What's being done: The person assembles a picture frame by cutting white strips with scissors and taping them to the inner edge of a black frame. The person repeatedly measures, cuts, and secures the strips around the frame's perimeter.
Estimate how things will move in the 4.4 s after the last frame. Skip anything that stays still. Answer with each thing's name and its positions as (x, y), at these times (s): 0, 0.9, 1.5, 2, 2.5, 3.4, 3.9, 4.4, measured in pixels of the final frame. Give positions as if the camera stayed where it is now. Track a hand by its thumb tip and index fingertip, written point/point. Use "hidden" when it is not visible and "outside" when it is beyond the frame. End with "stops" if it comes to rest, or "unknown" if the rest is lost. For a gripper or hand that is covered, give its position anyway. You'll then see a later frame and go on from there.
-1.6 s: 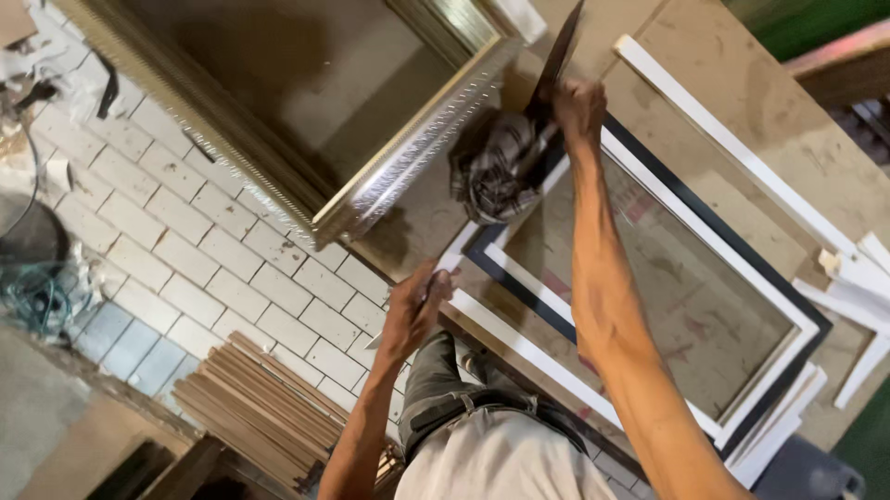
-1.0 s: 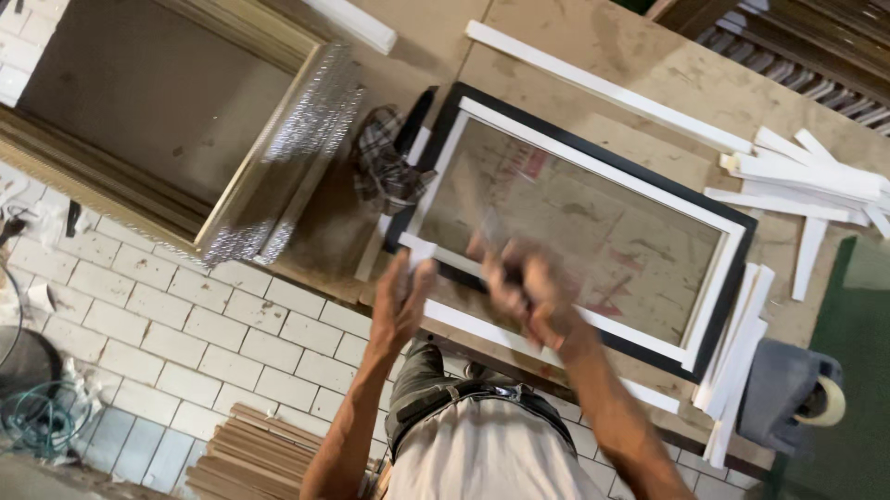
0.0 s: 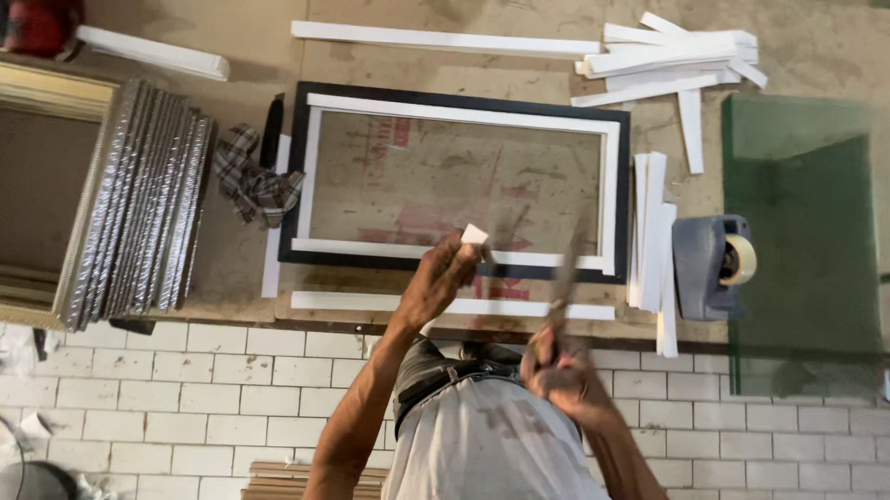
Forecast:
large metal scissors: (562, 303) (655, 261) (489, 301) (414, 322) (357, 327) (250, 101) stops
short white strip: (451, 278) (464, 296) (385, 326) (314, 379) (284, 383) (257, 267) (387, 241) (487, 262)
left hand: (480, 256)/(483, 260) (558, 313)/(565, 295) (445, 296)/(452, 282) (351, 341)/(369, 342) (295, 368)/(313, 364) (279, 261)/(304, 268) (368, 205)/(384, 191) (477, 240)/(484, 224)
right hand: (541, 374)/(544, 363) (598, 325)/(606, 319) (494, 381)/(507, 330) (426, 377)/(437, 344) (377, 355)/(397, 335) (282, 192)/(280, 199) (399, 248)/(388, 249) (485, 276)/(478, 270)

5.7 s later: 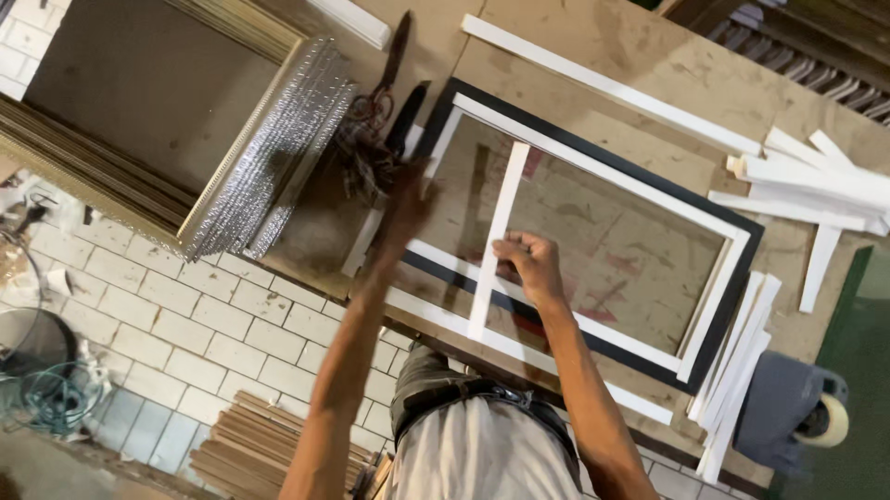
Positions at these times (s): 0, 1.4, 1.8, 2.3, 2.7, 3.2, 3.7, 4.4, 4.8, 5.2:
short white strip: (499, 239) (421, 180) (426, 173) stops
plaid cloth rag: (373, 167) (355, 172) stops
piece of clear tape: hidden hidden hidden hidden hidden (766, 478) (794, 496) (771, 362) (756, 361) (727, 349)
left hand: (447, 182)/(442, 153) (375, 246)/(396, 229) (374, 242)/(391, 228) (473, 256)/(479, 242) (645, 384)/(660, 381) (656, 395)/(673, 395) (672, 404)/(689, 397) (753, 366)/(738, 356) (735, 361)/(730, 342) (649, 362)/(680, 320)
right hand: (496, 242)/(495, 243) (442, 152)/(450, 116) (516, 258)/(534, 234) outside/(790, 495) (760, 458)/(752, 450) (758, 488)/(751, 483) outside/(785, 497) (783, 387)/(776, 361) (768, 377)/(767, 363) (679, 385)/(729, 353)

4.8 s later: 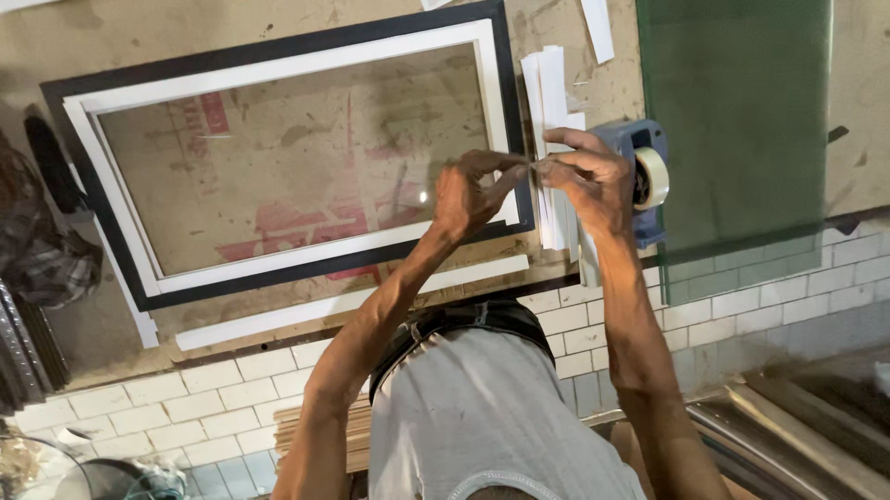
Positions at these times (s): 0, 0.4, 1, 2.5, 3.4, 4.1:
short white strip: (495, 121) (495, 121) (497, 113) (499, 102) (493, 116) (476, 102)
left hand: (520, 174)/(511, 154) (491, 206)/(489, 148) (494, 209)/(489, 145) (479, 72)/(482, 53) (511, 196)/(518, 158) (500, 135)/(497, 103)
right hand: (546, 173)/(544, 157) (505, 222)/(532, 158) (504, 199)/(536, 134) (525, 173)/(530, 149) (552, 234)/(602, 189) (525, 183)/(525, 150)

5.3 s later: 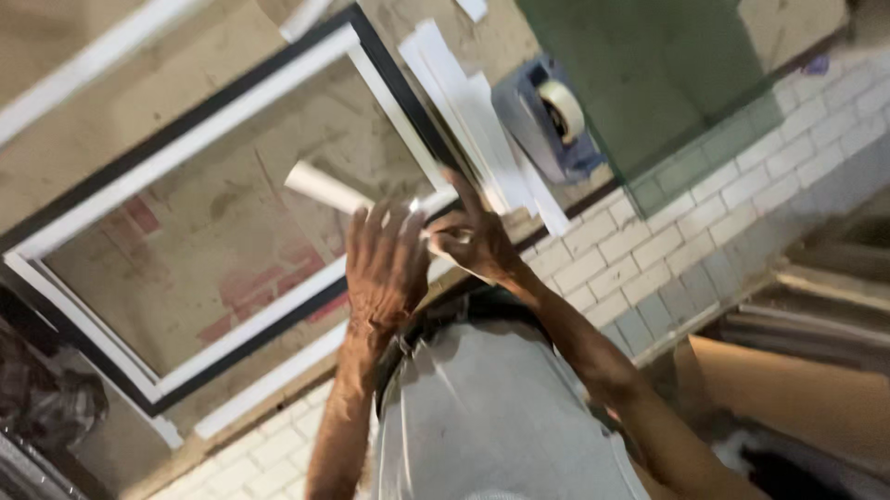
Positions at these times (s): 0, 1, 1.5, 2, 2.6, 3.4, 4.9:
large metal scissors: hidden hidden hidden hidden outside outside (212, 373)
short white strip: (380, 217) (320, 348) (337, 334) (311, 351) outside outside (152, 433)
piece of clear tape: hidden hidden hidden hidden (238, 294) (197, 291) hidden
left hand: (419, 239)/(406, 214) (348, 325)/(345, 317) (366, 313)/(361, 302) (321, 319)/(295, 314) outside outside (148, 402)/(143, 393)
right hand: (430, 243)/(451, 172) (486, 262)/(483, 247) (484, 233)/(482, 223) (371, 260)/(357, 222) (270, 335)/(254, 282) (224, 344)/(214, 280) (268, 439)/(223, 314)

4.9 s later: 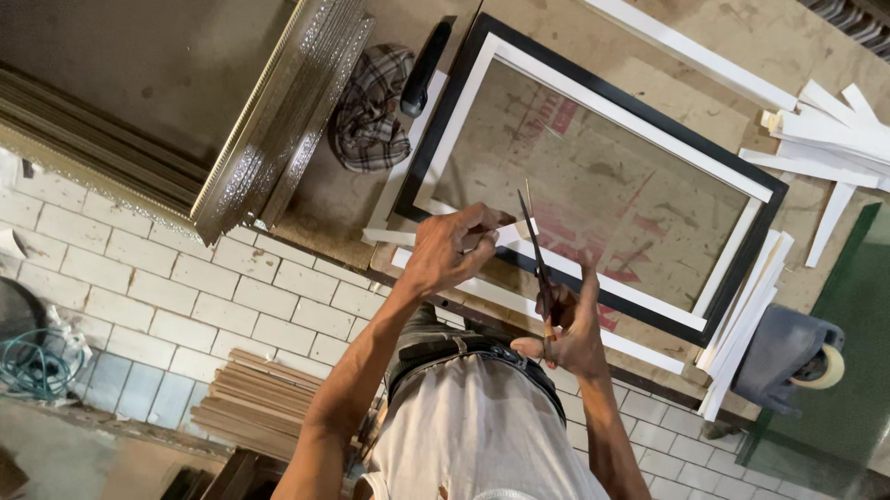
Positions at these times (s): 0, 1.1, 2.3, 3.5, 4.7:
large metal scissors: (540, 271) (456, 272) (364, 212) stops
short white strip: (452, 250) (369, 270) (426, 273) (705, 264) (702, 268)
left hand: (489, 236)/(490, 226) (392, 258)/(400, 255) (422, 293)/(420, 283) (695, 275)/(722, 236) (690, 297)/(728, 238)
right hand: (514, 347)/(585, 252) (457, 326)/(486, 236) (447, 282)/(469, 226) (685, 334)/(698, 334) (703, 398)/(721, 396)

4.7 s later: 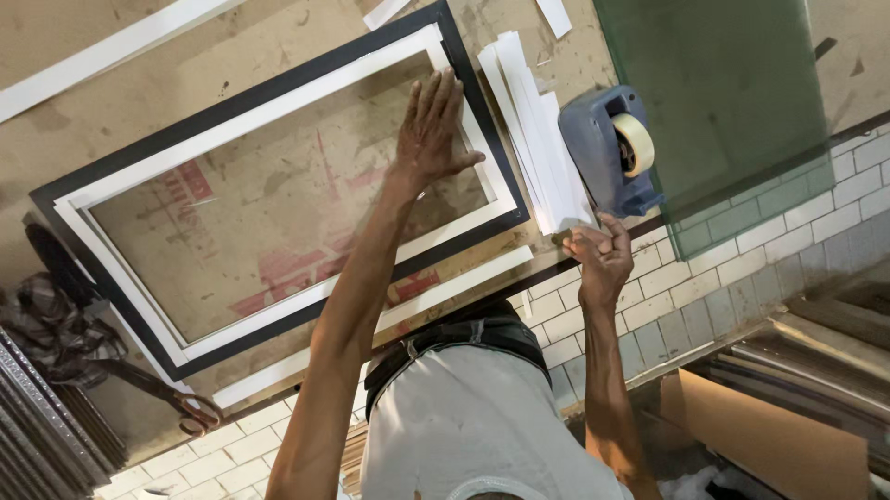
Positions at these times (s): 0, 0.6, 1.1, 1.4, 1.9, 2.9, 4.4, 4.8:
left hand: (489, 160)/(459, 78) (485, 210)/(496, 187) (488, 215)/(501, 187) (489, 216)/(502, 189) (489, 217)/(501, 185) (484, 208)/(505, 201) (485, 215)/(502, 204) (488, 221)/(503, 201)
right hand: (577, 237)/(599, 214) (545, 254)/(560, 226) (523, 258)/(518, 226) (525, 259)/(511, 220) (516, 265)/(506, 220) (512, 267)/(503, 219) (529, 278)/(515, 237) (515, 263)/(503, 219)

